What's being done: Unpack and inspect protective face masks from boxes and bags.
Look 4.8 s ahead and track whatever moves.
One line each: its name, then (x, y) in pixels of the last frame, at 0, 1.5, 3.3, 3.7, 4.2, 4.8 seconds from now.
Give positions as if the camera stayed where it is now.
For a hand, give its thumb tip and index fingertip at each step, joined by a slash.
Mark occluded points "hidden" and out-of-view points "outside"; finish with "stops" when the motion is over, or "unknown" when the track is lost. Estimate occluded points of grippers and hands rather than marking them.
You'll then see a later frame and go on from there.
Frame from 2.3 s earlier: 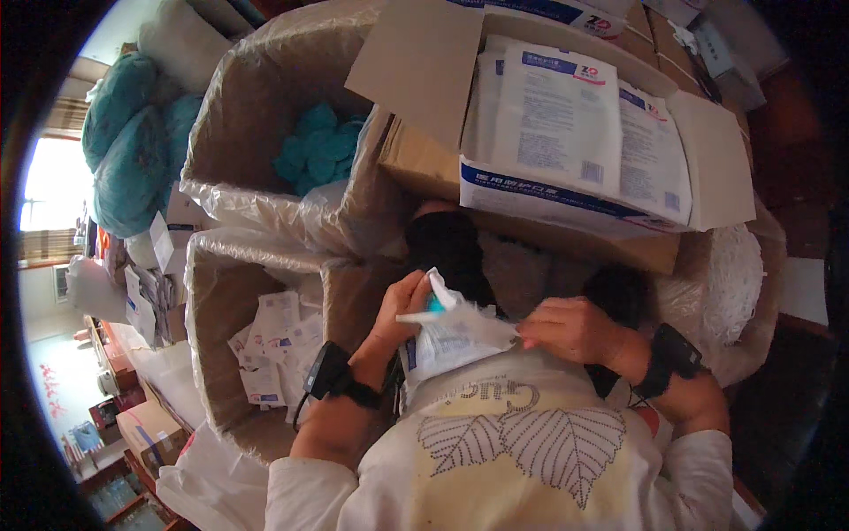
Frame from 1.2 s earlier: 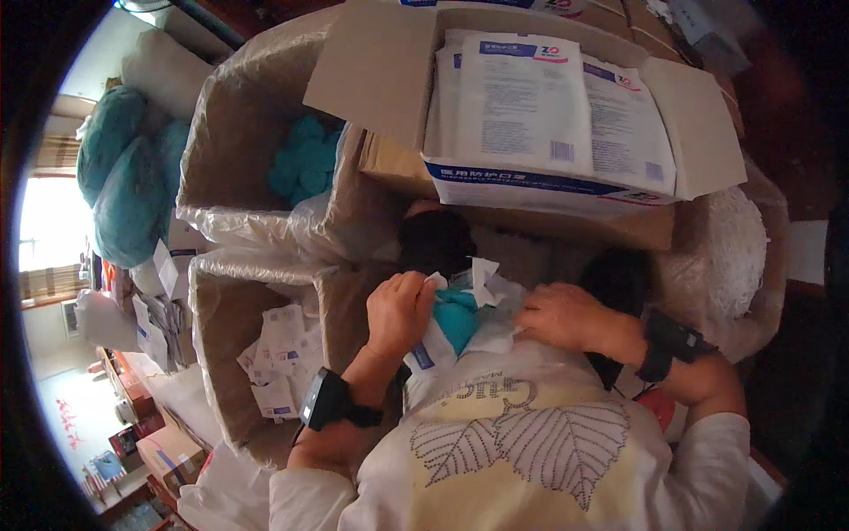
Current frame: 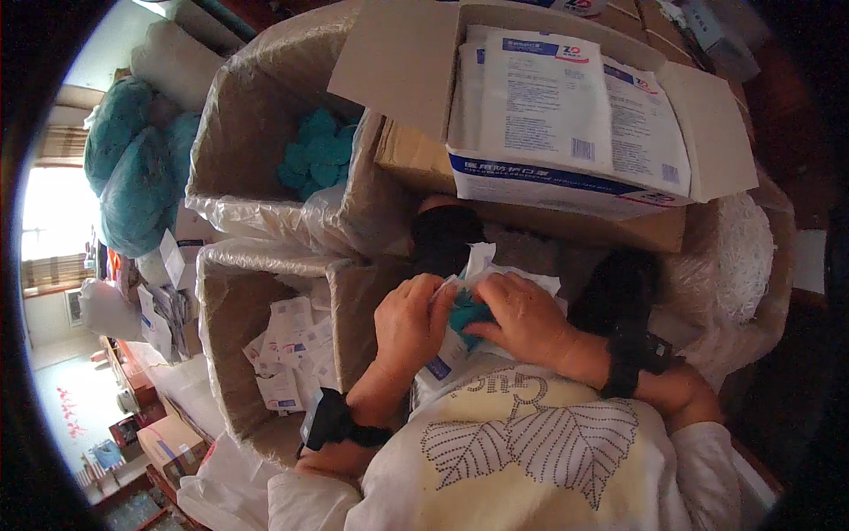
white and blue mask wrapper: (451, 340) (445, 345) (390, 357) (398, 352) (286, 309) hidden
bunch of teal face masks with white straps: (468, 316) (522, 327) (451, 300) (501, 360) (730, 191) (482, 234)
left hand: (450, 288)/(440, 291) (444, 300)/(443, 295) (349, 302)/(357, 288) (379, 301)/(376, 293) (247, 346)/(248, 345) (409, 275)/(409, 211)
right hand: (473, 331)/(482, 301) (491, 295)/(497, 281) (456, 221)/(445, 228) (468, 293)/(477, 287) (692, 165)/(674, 156) (528, 210)/(515, 206)

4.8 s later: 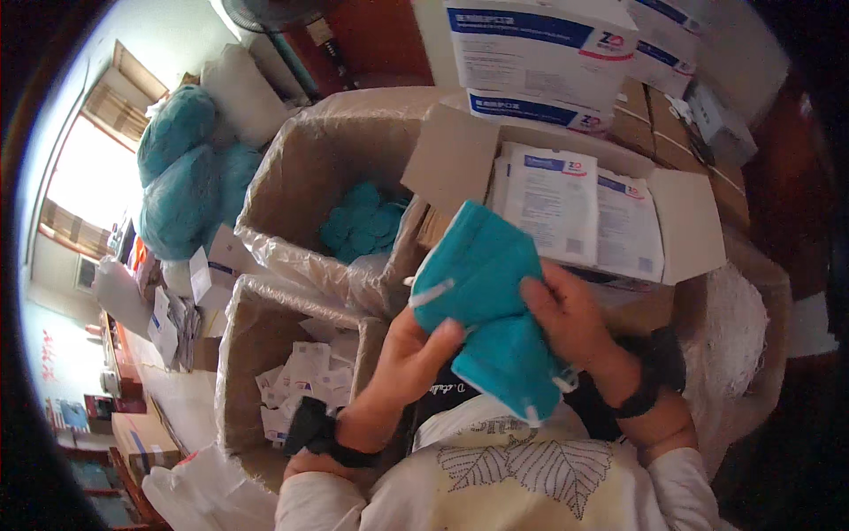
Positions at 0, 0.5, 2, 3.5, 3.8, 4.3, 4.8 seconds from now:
bunch of teal face masks with white straps: (491, 303) (503, 368) (506, 324) (485, 324) (481, 338) (497, 348) (527, 258)
left hand: (439, 323)/(443, 282) (394, 304)/(400, 305) (467, 324)/(483, 301) (482, 353)/(457, 304) (454, 341)/(436, 295) (468, 333)/(461, 285) (501, 328)/(502, 284)
right hand: (522, 288)/(516, 286) (520, 330)/(503, 304) (535, 284)/(538, 274) (507, 238)/(497, 244) (506, 310)/(497, 278) (512, 328)/(503, 287) (562, 257)/(554, 224)

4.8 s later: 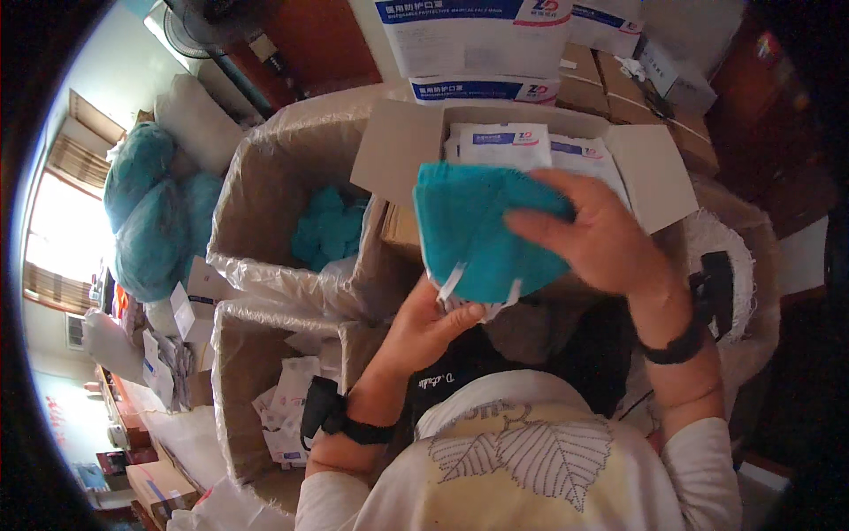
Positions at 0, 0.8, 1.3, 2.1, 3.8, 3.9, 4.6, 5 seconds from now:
bunch of teal face masks with white straps: (488, 231) (529, 111) (542, 106) (613, 70) (580, 101) (582, 100) (422, 305) (428, 283)
left hand: (474, 306)/(470, 262) (485, 261)/(514, 179) (500, 284)/(552, 264) (455, 245)/(472, 251) (471, 283)/(493, 304) (469, 284)/(490, 309) (358, 365)/(426, 403) (367, 287)/(389, 281)
right hand: (520, 222)/(509, 191) (577, 84)/(527, 44) (569, 84)/(537, 58) (655, 49)/(627, 34) (596, 80)/(577, 61) (597, 78)/(577, 61) (435, 296)/(427, 299) (464, 325)/(467, 300)

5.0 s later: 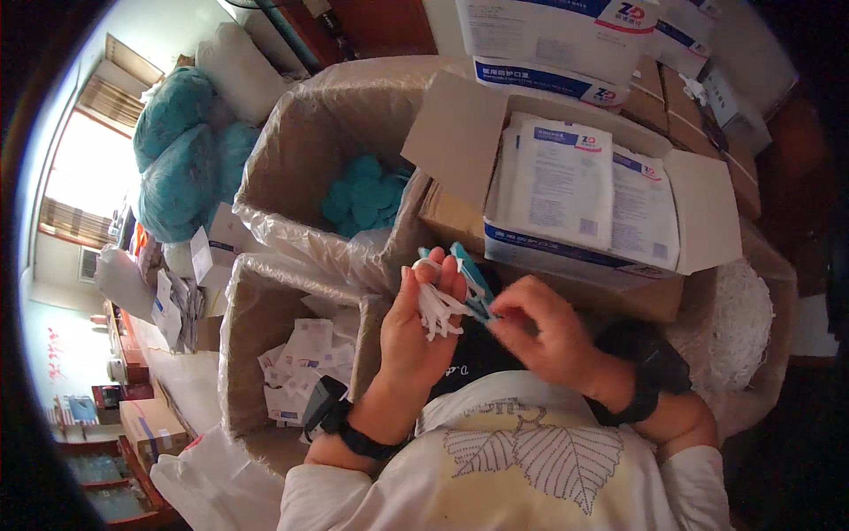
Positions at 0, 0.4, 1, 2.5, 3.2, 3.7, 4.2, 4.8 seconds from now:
bunch of teal face masks with white straps: (464, 279) (485, 271) (485, 286) (449, 406) (428, 282) (451, 283) (456, 292) (452, 302)
left hand: (399, 272)/(423, 270) (423, 268)/(456, 270) (423, 295)/(455, 296) (424, 446)/(442, 472) (372, 297)/(396, 279) (396, 295)/(427, 279) (409, 299)/(438, 289) (405, 313)/(428, 299)
right hand: (494, 328)/(501, 303) (479, 305)/(466, 312) (468, 329)/(462, 343) (511, 464)/(521, 453) (444, 345)/(443, 345) (442, 334)/(438, 328) (441, 334)/(436, 328) (431, 337)/(438, 361)

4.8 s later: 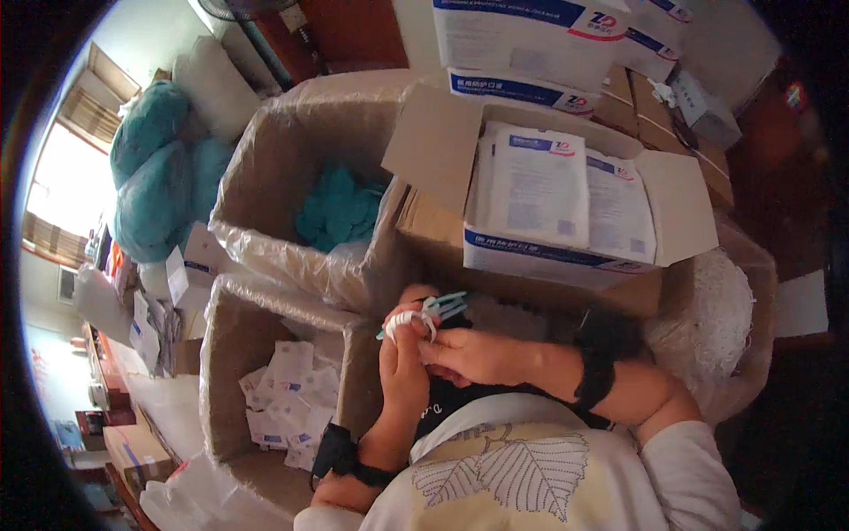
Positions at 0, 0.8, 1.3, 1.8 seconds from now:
bunch of teal face masks with white straps: (438, 309) (467, 414) (353, 388) (440, 329)
left hand: (392, 322)/(413, 308) (426, 478)/(434, 502) (302, 366)/(319, 393) (370, 314)/(387, 331)
right hand: (419, 345)/(427, 370) (495, 482)/(499, 475) (528, 346)/(526, 352) (456, 368)/(455, 290)

